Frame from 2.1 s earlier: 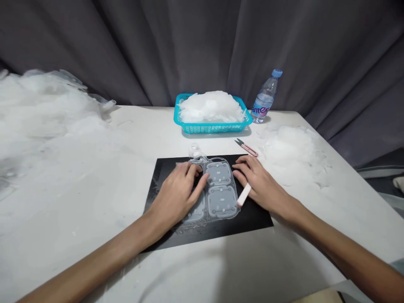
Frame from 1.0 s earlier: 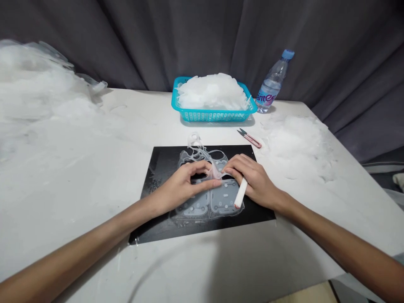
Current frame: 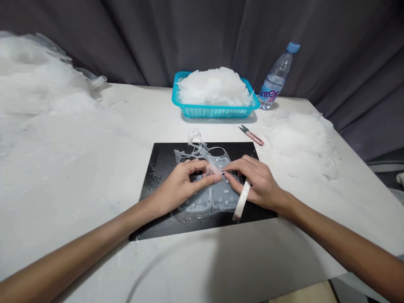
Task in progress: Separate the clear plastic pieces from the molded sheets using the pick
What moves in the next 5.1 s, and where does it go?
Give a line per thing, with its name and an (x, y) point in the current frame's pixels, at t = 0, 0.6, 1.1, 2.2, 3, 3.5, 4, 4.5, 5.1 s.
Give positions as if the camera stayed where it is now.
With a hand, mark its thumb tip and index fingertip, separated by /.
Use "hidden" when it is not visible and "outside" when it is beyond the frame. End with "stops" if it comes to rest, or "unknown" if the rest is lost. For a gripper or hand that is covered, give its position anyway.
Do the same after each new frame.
flat white pick: (242, 200) (241, 200) (240, 201) (242, 188) (251, 191) (253, 190) (253, 192) (254, 194) (252, 197)
left hand: (222, 177)/(214, 182) (220, 177)/(217, 186) (218, 178)/(213, 183) (214, 177)/(203, 172) (224, 168)/(218, 175) (221, 168)/(219, 177) (218, 169)/(219, 175) (218, 169)/(214, 176) (221, 170)/(215, 176)
right hand: (230, 176)/(225, 174) (230, 175)/(224, 174) (227, 180)/(222, 175) (223, 179)/(230, 166) (225, 175)/(227, 176) stops

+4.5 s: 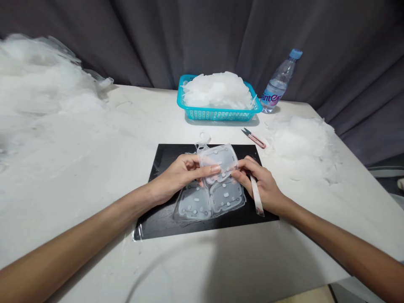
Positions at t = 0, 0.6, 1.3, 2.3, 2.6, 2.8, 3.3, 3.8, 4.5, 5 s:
flat white pick: (257, 195) (255, 199) (275, 169) (270, 194) (272, 196) (270, 197) (280, 199) (271, 200) (268, 200) (274, 195)
clear molded plastic sheet: (210, 188) (209, 189) (211, 168) (209, 165) stops
clear square plastic piece: (226, 196) (225, 198) (227, 177) stops
left hand: (222, 170)/(217, 177) (225, 171)/(219, 177) (203, 157)/(204, 161) (220, 224)/(232, 196) stops
right hand: (232, 174)/(230, 176) (231, 177)/(230, 178) (262, 150)/(246, 156) (244, 196)/(239, 197) (243, 197)/(238, 197) (244, 198)/(237, 197) (255, 196)/(246, 199) (246, 200)/(238, 198) (240, 198)/(235, 197) (249, 196)/(243, 197)

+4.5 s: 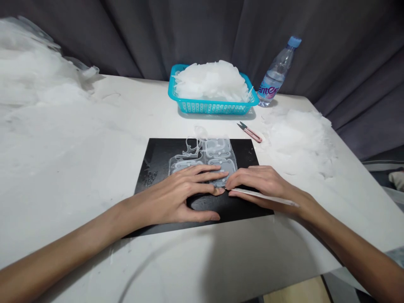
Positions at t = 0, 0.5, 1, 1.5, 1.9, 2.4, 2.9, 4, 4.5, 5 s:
flat white pick: (262, 196) (268, 191) (262, 202) (255, 196) (260, 171) (246, 199) (258, 188) (239, 177) (261, 183) (237, 192)
clear molded plastic sheet: (204, 160) (203, 160) (204, 160) (200, 158) (200, 159) (206, 155) (206, 149) (209, 153) (215, 152) (215, 152)
clear square plastic piece: (222, 170) (222, 170) (222, 170) (218, 167) (223, 154) (208, 165) (212, 164) (217, 172) (215, 170) (206, 170)
left hand: (216, 219)/(228, 194) (214, 219)/(227, 193) (214, 217)/(222, 196) (215, 211)/(223, 195) (214, 212)/(223, 195) (213, 151)/(210, 176) (216, 157)/(221, 161) (234, 178)/(224, 179) (226, 174)/(224, 171) (223, 169)/(219, 171)
right hand: (233, 194)/(228, 193) (242, 193)/(236, 194) (235, 195)/(229, 192) (232, 179)/(224, 172) (241, 150)/(234, 147) (224, 186)/(211, 172) (238, 165)/(229, 170) (236, 168)/(235, 174) (232, 172)/(232, 177) (229, 175)/(232, 182)

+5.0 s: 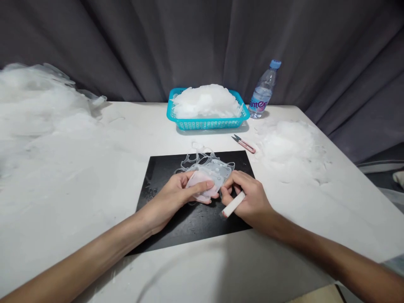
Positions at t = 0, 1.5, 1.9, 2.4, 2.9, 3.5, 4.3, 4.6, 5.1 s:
flat white pick: (234, 205) (226, 180) (224, 174) (221, 190) (222, 183) (225, 192) (226, 184) (221, 186) (217, 200)
clear molded plastic sheet: (211, 167) (205, 189) (208, 192) (205, 197) (207, 200) (207, 201) (205, 193) (206, 193) (207, 198)
clear square plastic piece: (202, 186) (185, 187) (185, 185) (185, 187) (187, 185) (190, 189) (183, 181) (179, 186) (183, 194)
left hand: (218, 184)/(216, 185) (197, 188)/(190, 189) (194, 187)/(192, 187) (201, 190)/(195, 194) (206, 190)/(197, 192) (207, 189)/(198, 197) (200, 180)/(194, 180) (193, 187)/(187, 186) (197, 196)/(193, 191)
right hand: (225, 187)/(229, 195) (204, 182)/(198, 183) (208, 183)/(206, 185) (207, 194)/(215, 189) (211, 192)/(209, 191) (208, 187)/(212, 186) (210, 184)/(209, 179) (203, 187)/(201, 181) (205, 187)/(209, 187)

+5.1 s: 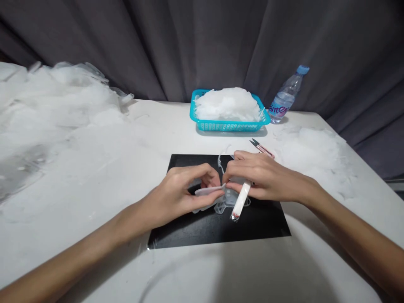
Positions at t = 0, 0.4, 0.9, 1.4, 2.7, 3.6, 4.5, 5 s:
flat white pick: (241, 201) (239, 202) (236, 198) (238, 211) (233, 182) (237, 179) (245, 215) (248, 180)
clear molded plastic sheet: (230, 198) (230, 197) (229, 196) (227, 182) (237, 183) (242, 177) (234, 174) (239, 186)
clear square plastic piece: (209, 192) (211, 196) (207, 190) (203, 185) (207, 184) (210, 193) (208, 197) (204, 120)
left hand: (221, 195)/(217, 189) (223, 195)/(221, 194) (224, 183)/(219, 189) (214, 169)/(205, 175) (220, 190)/(212, 173) (218, 198)/(209, 188) (217, 202)/(206, 192) (212, 108)/(201, 110)
right hand: (230, 187)/(232, 188) (229, 187)/(232, 187) (228, 185)/(229, 185) (233, 186)/(237, 194) (231, 188)/(225, 185) (237, 185)/(231, 184) (245, 200)/(248, 204) (247, 186)/(259, 184)

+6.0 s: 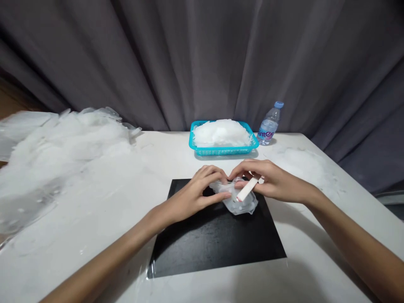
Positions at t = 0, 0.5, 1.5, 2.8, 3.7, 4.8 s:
flat white pick: (247, 189) (246, 181) (251, 172) (221, 200) (220, 191) (239, 177)
clear molded plastic sheet: (235, 196) (229, 185) (228, 184) (208, 232) (203, 238) (219, 195)
left hand: (229, 196)/(232, 186) (226, 189)/(230, 175) (227, 179)/(221, 186) (229, 250)/(222, 233) (215, 257)/(207, 246) (212, 192)/(206, 187)
right hand: (240, 184)/(232, 184) (236, 172)/(231, 175) (241, 178)/(243, 179) (215, 207)/(224, 215) (225, 209)/(227, 209) (228, 185)/(239, 185)

